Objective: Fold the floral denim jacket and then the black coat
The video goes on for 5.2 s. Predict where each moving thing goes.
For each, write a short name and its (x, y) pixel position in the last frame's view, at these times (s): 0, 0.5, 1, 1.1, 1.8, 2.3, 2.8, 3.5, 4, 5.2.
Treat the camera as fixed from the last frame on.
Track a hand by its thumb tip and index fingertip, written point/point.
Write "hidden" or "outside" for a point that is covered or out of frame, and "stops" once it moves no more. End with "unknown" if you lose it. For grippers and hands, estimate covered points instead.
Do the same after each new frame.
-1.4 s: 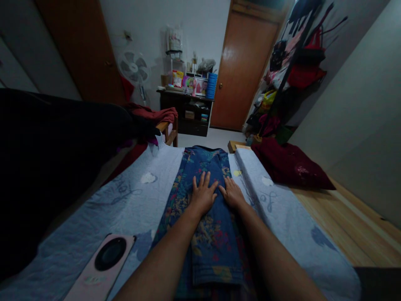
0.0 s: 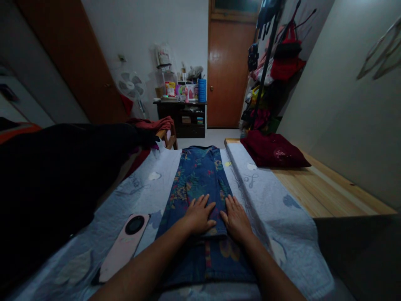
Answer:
left hand: (216, 223)/(216, 204) (215, 230)/(215, 208) (214, 229)/(214, 207) (214, 228)/(214, 207) (211, 227)/(213, 212) (213, 234)/(212, 213) (206, 228)/(207, 211) (183, 234)/(180, 216) (181, 235)/(179, 217) (181, 238)/(183, 228)
right hand: (221, 213)/(225, 199) (214, 195)/(220, 185) (217, 206)/(221, 194) (219, 210)/(222, 197) (226, 235)/(227, 217) (232, 265)/(228, 236) (215, 219)/(210, 207) (207, 222)/(211, 206) stops

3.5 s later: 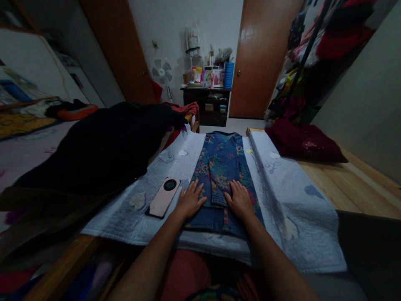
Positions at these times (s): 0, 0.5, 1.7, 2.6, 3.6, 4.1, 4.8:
left hand: (205, 198)/(203, 185) (204, 198)/(202, 185) (204, 200)/(206, 193) (209, 210)/(215, 195) (217, 203)/(222, 202) (218, 195)/(217, 193) (226, 195)/(224, 184)
right hand: (226, 193)/(230, 182) (226, 193)/(230, 183) (226, 193)/(230, 183) (227, 193)/(230, 183) (228, 203)/(230, 189) stops

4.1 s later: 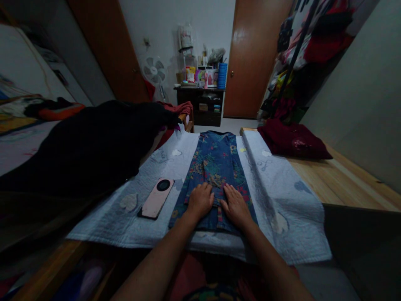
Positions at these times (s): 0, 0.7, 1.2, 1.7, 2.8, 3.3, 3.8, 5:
left hand: (212, 193)/(212, 192) (220, 194)/(219, 183) (218, 193)/(211, 180) (215, 194)/(211, 181) (215, 194)/(211, 181) (218, 182)/(220, 174) (219, 181)/(216, 172) (217, 201)/(218, 189)
right hand: (222, 201)/(223, 187) (222, 201)/(224, 187) (224, 198)/(224, 187) (221, 194)/(220, 182) (216, 186)/(222, 176) (221, 186)/(223, 175) (222, 185)/(225, 176) (221, 186)/(219, 176)

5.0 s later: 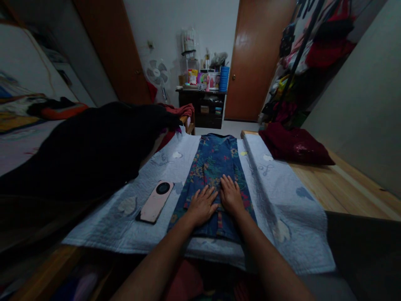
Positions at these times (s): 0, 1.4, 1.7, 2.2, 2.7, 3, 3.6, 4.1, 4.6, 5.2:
left hand: (217, 206)/(218, 193) (214, 215)/(217, 201) (214, 215)/(217, 201) (214, 215)/(217, 201) (223, 226)/(220, 201) (221, 228)/(220, 201) (221, 227)/(219, 201) (214, 219)/(216, 202) (206, 209)/(213, 200) (206, 214)/(214, 200)
right hand: (222, 190)/(220, 180) (220, 215)/(225, 199) (222, 214)/(228, 198) (232, 214)/(236, 199) (225, 217)/(224, 202) (227, 219)/(226, 203) (243, 218)/(238, 206) (221, 216)/(217, 204) (216, 221)/(214, 204) (217, 220)/(214, 203)

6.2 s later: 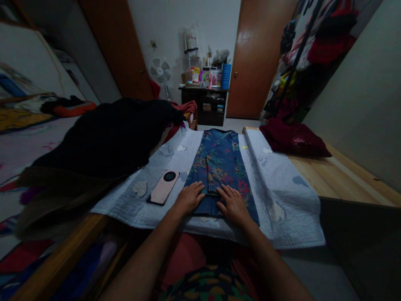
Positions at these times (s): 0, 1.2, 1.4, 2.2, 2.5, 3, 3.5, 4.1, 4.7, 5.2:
left hand: (204, 195)/(205, 187) (202, 183)/(199, 173) (202, 187)/(198, 176) (202, 198)/(198, 186) (207, 197)/(211, 190) (219, 202)/(220, 188) (221, 206)/(221, 189) stops

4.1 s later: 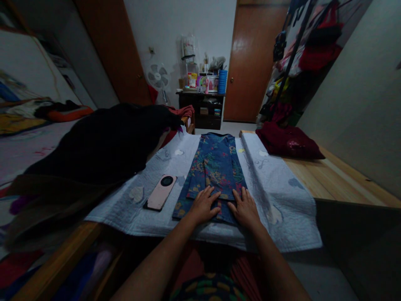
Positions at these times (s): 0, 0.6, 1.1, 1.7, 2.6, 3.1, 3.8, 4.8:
left hand: (218, 210)/(220, 193) (220, 213)/(221, 194) (219, 211)/(220, 193) (219, 213)/(220, 194) (219, 213)/(220, 193) (219, 211)/(217, 190) (202, 200)/(197, 187) (213, 203)/(216, 191)
right hand: (229, 203)/(234, 190) (230, 197)/(227, 187) (221, 203)/(223, 191) (228, 206)/(230, 192) (236, 202)/(238, 190) (221, 202)/(218, 191) (220, 202)/(218, 191) (219, 204)/(215, 192)

